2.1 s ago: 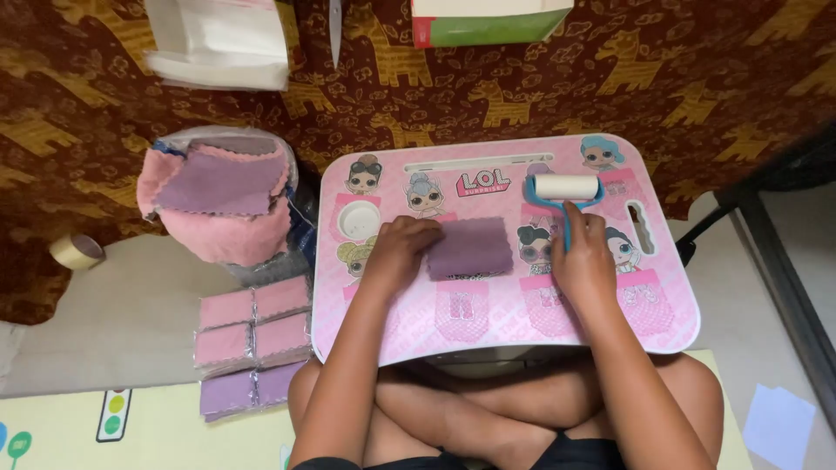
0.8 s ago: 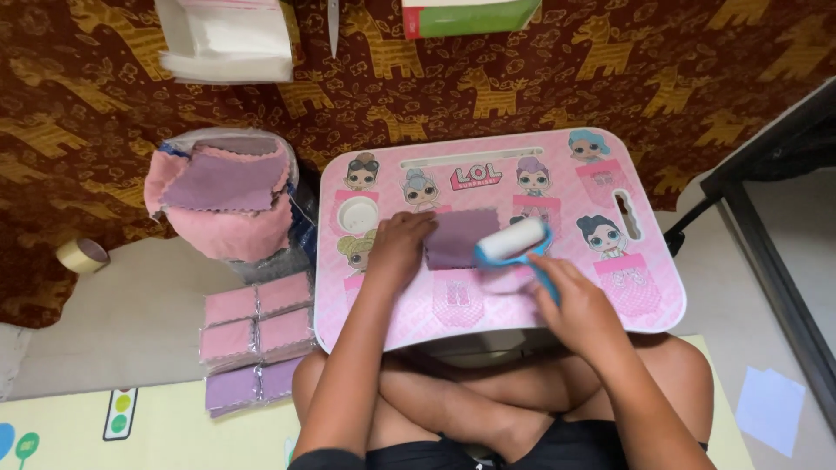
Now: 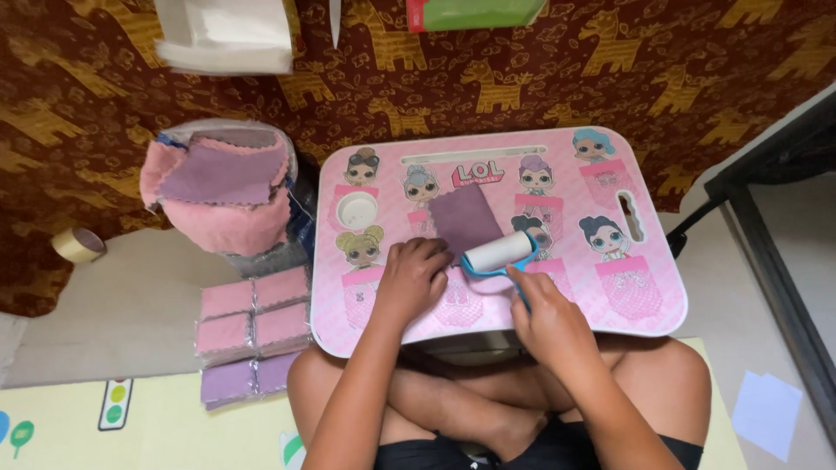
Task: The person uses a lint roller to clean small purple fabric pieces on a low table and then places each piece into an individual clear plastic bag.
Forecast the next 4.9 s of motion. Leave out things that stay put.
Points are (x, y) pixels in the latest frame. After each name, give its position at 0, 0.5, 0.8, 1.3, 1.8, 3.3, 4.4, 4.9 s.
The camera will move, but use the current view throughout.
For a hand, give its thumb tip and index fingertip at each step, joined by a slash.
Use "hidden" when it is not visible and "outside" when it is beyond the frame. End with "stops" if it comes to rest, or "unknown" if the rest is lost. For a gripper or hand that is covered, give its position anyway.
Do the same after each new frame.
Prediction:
blue lint roller: (503, 260) (477, 226) (466, 205) (462, 196) (485, 243) (544, 191) stops
purple fabric piece: (465, 219) (455, 220) (450, 234) (450, 231) (456, 217) (459, 226) stops
left hand: (440, 272)/(452, 263) (438, 270)/(443, 265) (436, 268)/(439, 266) (436, 266)/(438, 266) (436, 266)/(437, 264) (440, 257)/(441, 258) (434, 218)/(432, 221) (433, 223)/(438, 213)
right hand: (517, 301)/(507, 274) (486, 258)/(480, 236) (476, 235)/(470, 214) (471, 226)/(464, 204) (494, 277)/(487, 250) (488, 266)/(486, 255) (486, 218)/(485, 215) (520, 217)/(530, 195)

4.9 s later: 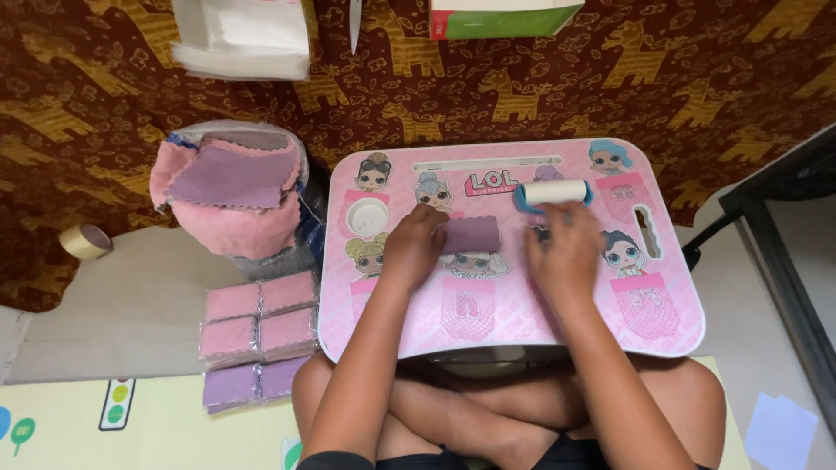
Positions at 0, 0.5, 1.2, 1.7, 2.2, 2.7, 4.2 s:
blue lint roller: (554, 200) (483, 228) (518, 193) (487, 252) (484, 239) (505, 193) (552, 195)
purple fabric piece: (470, 235) (464, 236) (479, 238) (476, 234) (473, 245) (477, 249) (495, 230)
left hand: (442, 232)/(447, 221) (444, 233)/(451, 224) (467, 259)/(456, 255) (431, 264)/(440, 254) (448, 282)/(458, 266) (456, 288)/(464, 274) (478, 272)/(488, 256)
right hand: (532, 229)/(543, 206) (525, 250)/(502, 229) (545, 236)/(537, 204) (492, 296)/(486, 261) (486, 274)/(484, 245) (509, 237)/(514, 203) (551, 232)/(559, 203)

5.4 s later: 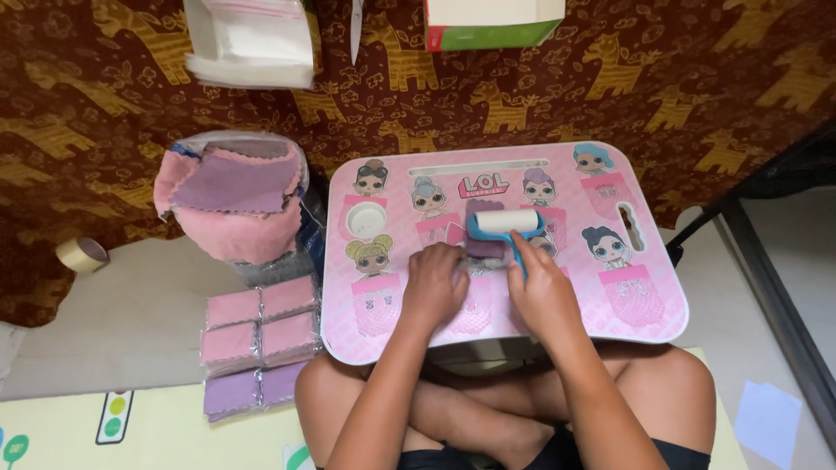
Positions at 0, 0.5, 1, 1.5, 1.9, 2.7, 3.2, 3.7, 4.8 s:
blue lint roller: (508, 230) (502, 230) (500, 226) (500, 227) (506, 190) outside (512, 4) stops
right hand: (514, 264)/(511, 233) (504, 263)/(503, 237) (503, 259)/(502, 232) (504, 260)/(503, 233) (511, 232)/(522, 193) (549, 35)/(540, 33) (419, 25)/(407, 30) (295, 71)/(273, 56) outside

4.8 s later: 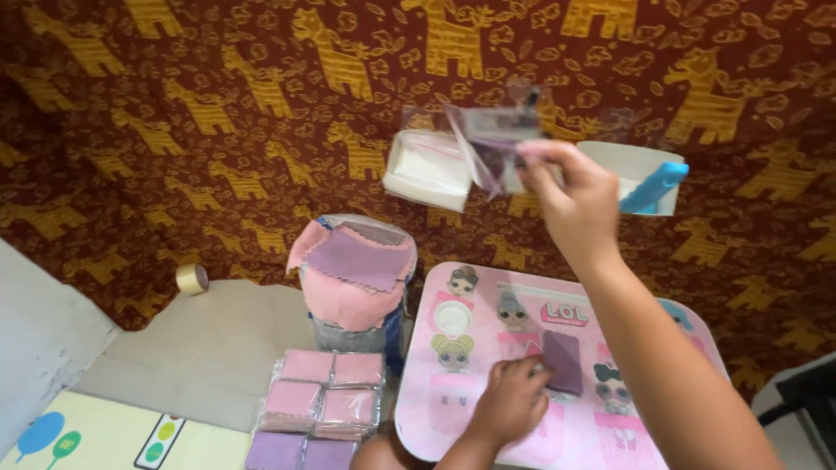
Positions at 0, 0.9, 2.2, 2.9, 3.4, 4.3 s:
purple fabric piece: (562, 362) (562, 362) (581, 394) (602, 396) (587, 394) (596, 391)
clear plastic bag: (494, 146) (509, 372) (523, 356) (525, 377) (545, 383) (551, 389)
left hand: (543, 395)/(553, 376) (495, 372)/(493, 338) (570, 391)/(562, 364) (500, 379)/(509, 370) (554, 406)/(561, 391) (551, 411)/(555, 394)
right hand: (528, 160)/(522, 149) (591, 382)/(592, 377) (589, 397)/(595, 343) (602, 395)/(616, 374) (592, 390)/(598, 371) (599, 386)/(602, 368)

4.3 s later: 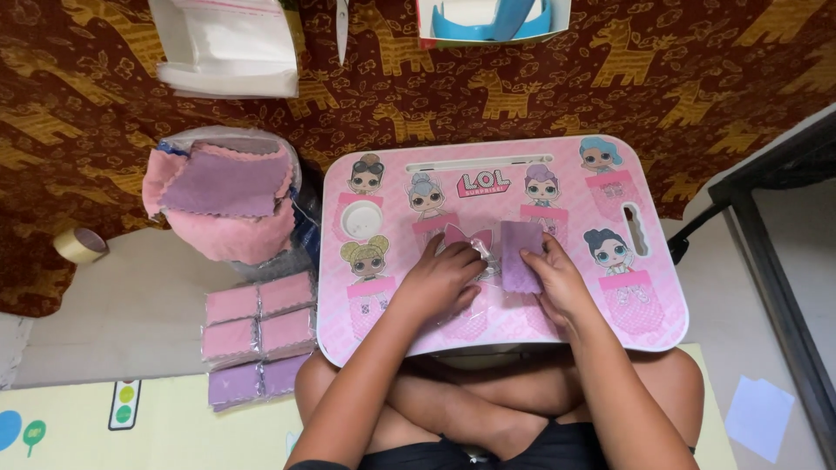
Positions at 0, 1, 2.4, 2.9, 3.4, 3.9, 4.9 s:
purple fabric piece: (521, 256) (503, 260) (504, 271) (508, 283) (504, 284) (507, 276) (494, 290)
clear plastic bag: (474, 268) (468, 294) (466, 282) (468, 285) (468, 288) (488, 282) (494, 286)
left hand: (475, 290)/(479, 271) (476, 295)/(479, 274) (472, 263)/(479, 249) (476, 268)/(482, 252) (480, 274)/(484, 249) (493, 276)/(501, 263) (491, 281)/(504, 271)
right hand: (522, 252)/(527, 230) (502, 264)/(519, 224) (503, 271)/(507, 254) (502, 263)/(504, 262) (494, 268)/(494, 252) (511, 267)/(507, 235) (512, 280)/(498, 267)

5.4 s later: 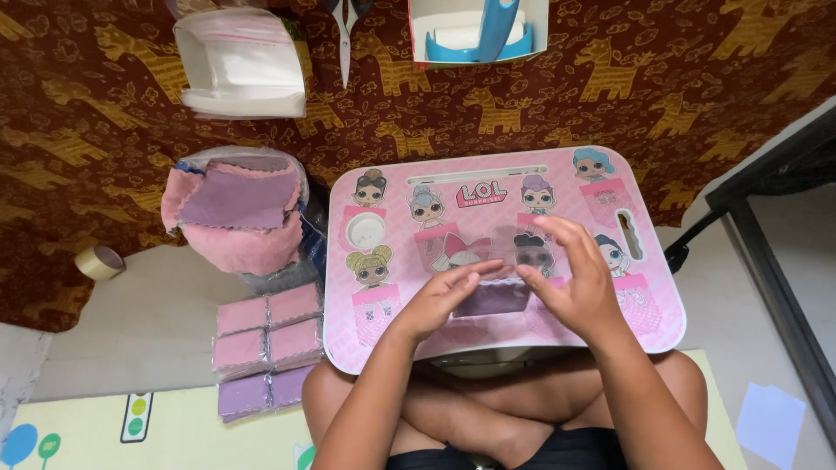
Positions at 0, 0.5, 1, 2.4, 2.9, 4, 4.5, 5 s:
purple fabric piece: (491, 296) (490, 280) (490, 285) (485, 291) (486, 294) (484, 288) (484, 281) (472, 285)
clear plastic bag: (491, 281) (490, 268) (490, 270) (485, 284) (486, 290) (484, 287) (484, 281) (472, 285)
left hand: (478, 275)/(500, 262) (466, 263)/(474, 252) (467, 271)/(464, 247) (454, 270)/(457, 258) (452, 281)/(459, 267) (459, 294)/(456, 272) (443, 275)/(458, 271) (444, 288)/(441, 265)
right hand: (519, 267)/(536, 218) (516, 269)/(517, 244) (514, 273)/(520, 234) (519, 274)/(514, 254) (516, 271)/(509, 261) (523, 272)/(516, 245) (517, 296)/(506, 289) (503, 286)/(508, 243)

